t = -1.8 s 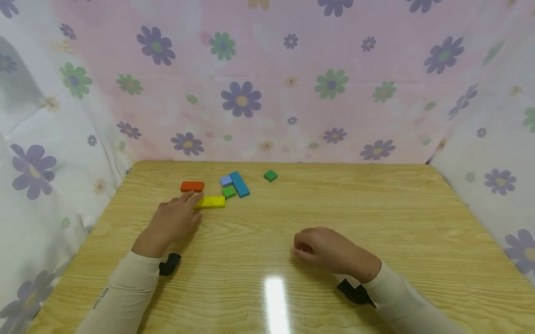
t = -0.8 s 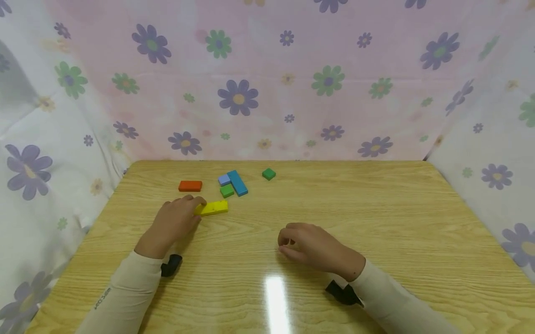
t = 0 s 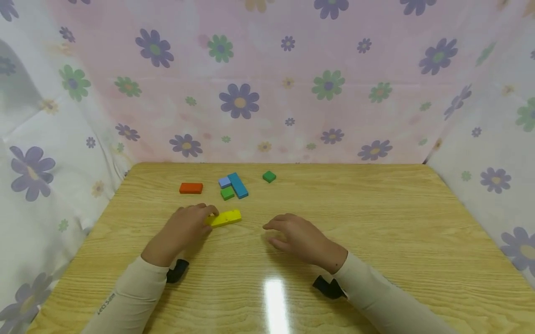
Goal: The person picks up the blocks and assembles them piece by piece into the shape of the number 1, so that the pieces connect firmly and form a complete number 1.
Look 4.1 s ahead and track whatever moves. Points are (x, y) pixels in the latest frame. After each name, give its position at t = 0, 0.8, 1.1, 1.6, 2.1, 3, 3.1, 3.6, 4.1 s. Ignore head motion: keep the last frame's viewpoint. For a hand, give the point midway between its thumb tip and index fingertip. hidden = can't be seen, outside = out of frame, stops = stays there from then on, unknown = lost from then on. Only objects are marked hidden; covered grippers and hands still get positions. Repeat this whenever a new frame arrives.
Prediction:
long yellow block: (224, 219) (244, 230) (250, 234) (256, 238) (258, 238) (259, 239) (259, 239) (264, 244) (264, 244)
left hand: (218, 224) (238, 235) (242, 239) (248, 242) (249, 242) (251, 242) (251, 243) (256, 247) (257, 247)
right hand: (271, 237) (276, 240) (276, 240) (276, 241) (276, 242) (275, 244) stops

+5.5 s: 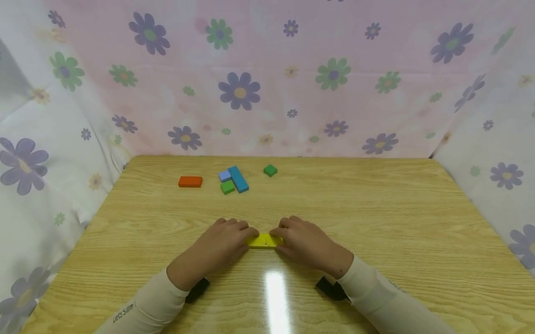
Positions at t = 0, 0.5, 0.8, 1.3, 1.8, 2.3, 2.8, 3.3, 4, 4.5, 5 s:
left hand: (257, 242) (257, 242) (257, 243) (240, 220) (209, 191) (200, 185) (199, 186) stops

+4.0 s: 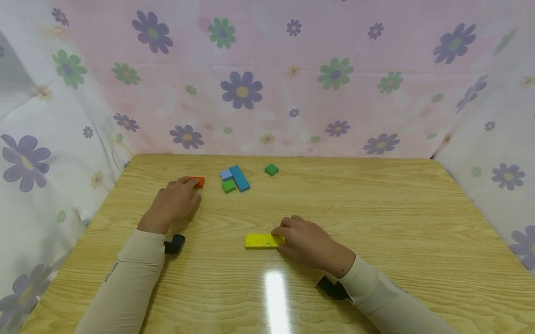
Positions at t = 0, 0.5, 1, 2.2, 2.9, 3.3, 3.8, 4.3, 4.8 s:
red rectangular block: (194, 182) (194, 182) (194, 183) (196, 184) (199, 186) (200, 189) stops

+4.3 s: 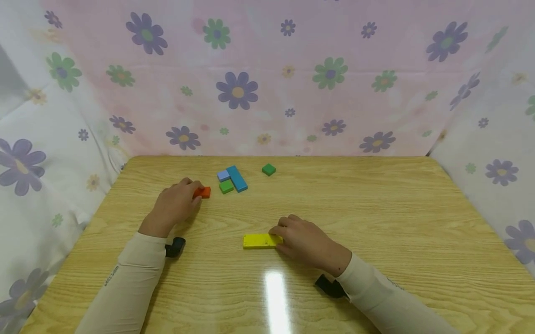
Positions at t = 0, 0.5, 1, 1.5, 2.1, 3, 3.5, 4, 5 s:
red rectangular block: (200, 192) (199, 193) (202, 196) (207, 199) (213, 202) (221, 205) (225, 206) (230, 208) (237, 210)
left hand: (205, 194) (205, 194) (206, 198) (212, 202) (219, 205) (226, 208) (231, 208) (237, 210) (242, 210)

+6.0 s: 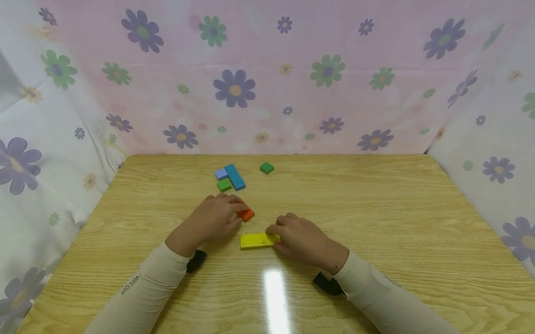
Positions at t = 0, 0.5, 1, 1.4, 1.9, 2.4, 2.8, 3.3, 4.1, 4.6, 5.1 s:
red rectangular block: (244, 212) (248, 211) (251, 213) (255, 217) (259, 220) stops
left hand: (249, 215) (252, 216) (254, 219) (259, 226) (263, 234) stops

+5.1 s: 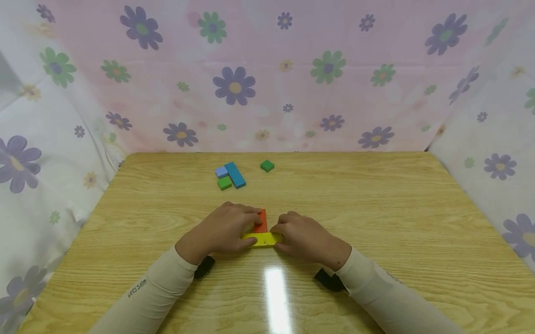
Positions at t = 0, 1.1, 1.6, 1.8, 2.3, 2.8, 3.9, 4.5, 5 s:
long blue block: (236, 175) (236, 175) (236, 175) (236, 175) (237, 176) (243, 180) (256, 188) (259, 191) (260, 193)
left hand: (263, 235) (247, 194) (245, 194) (244, 193) (245, 195) (249, 199) (258, 211) (261, 216) (262, 217)

